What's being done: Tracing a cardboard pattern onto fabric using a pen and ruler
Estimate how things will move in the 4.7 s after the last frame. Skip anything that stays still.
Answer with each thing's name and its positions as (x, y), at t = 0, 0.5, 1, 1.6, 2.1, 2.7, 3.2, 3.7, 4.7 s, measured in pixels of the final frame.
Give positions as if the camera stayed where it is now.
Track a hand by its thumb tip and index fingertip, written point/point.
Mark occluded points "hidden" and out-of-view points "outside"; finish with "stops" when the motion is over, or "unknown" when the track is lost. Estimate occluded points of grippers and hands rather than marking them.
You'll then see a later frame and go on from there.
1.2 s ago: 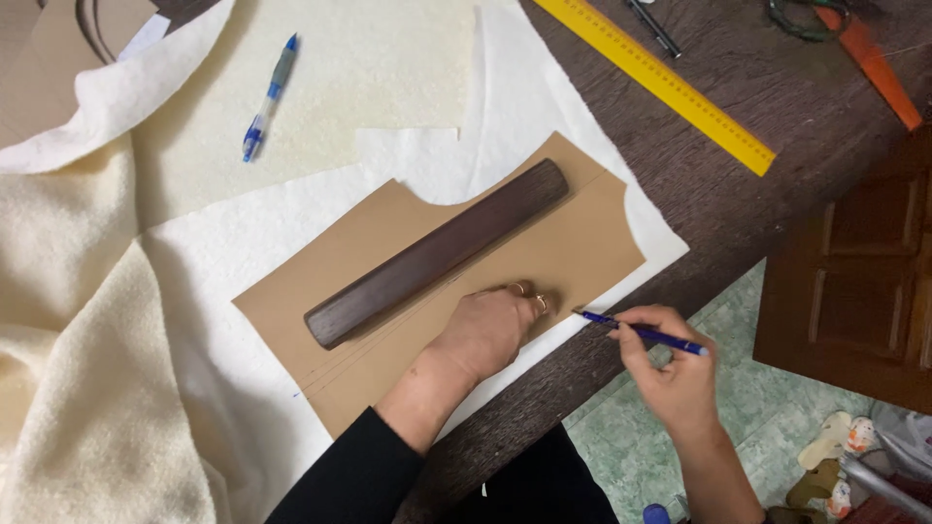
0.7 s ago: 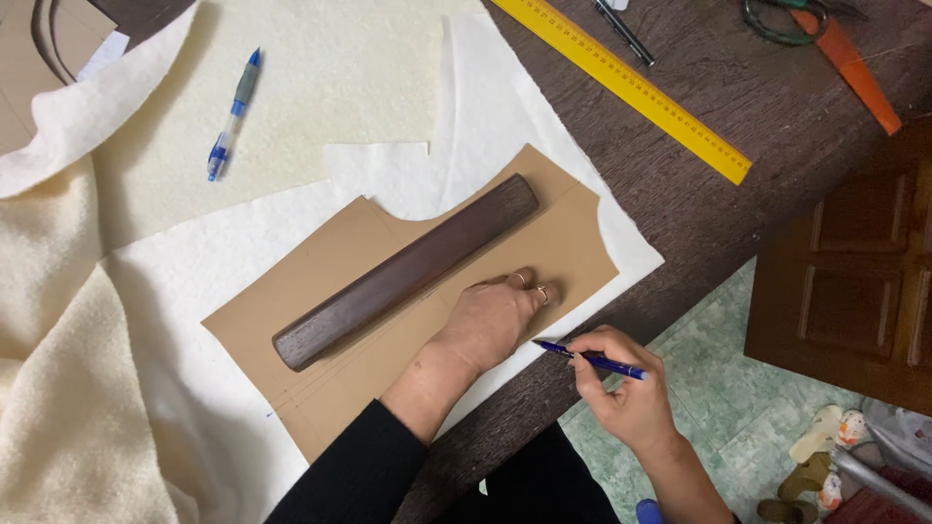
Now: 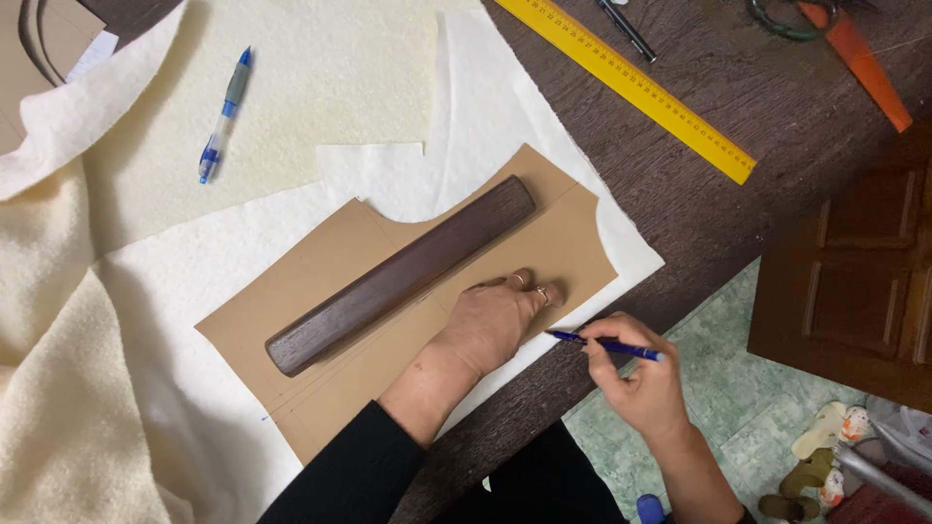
dark blue pen: (606, 345) (663, 322) (632, 333) (636, 321) (678, 294) (671, 295) (687, 282) (678, 284) (753, 260)
left hand: (522, 318)/(551, 304) (518, 318)/(544, 312) (565, 295)/(586, 280) (571, 291)/(596, 273) (561, 288)/(580, 291) (562, 291)/(586, 290) (559, 291)/(588, 286) (558, 292)/(585, 291) (473, 267)/(491, 217)
right hand: (592, 342)/(587, 339) (648, 312)/(640, 313) (618, 328)/(612, 326) (621, 318)/(617, 314) (665, 286)/(657, 285) (658, 289)/(650, 287) (672, 276)/(666, 276) (662, 280)/(656, 277) (739, 248)/(731, 250)

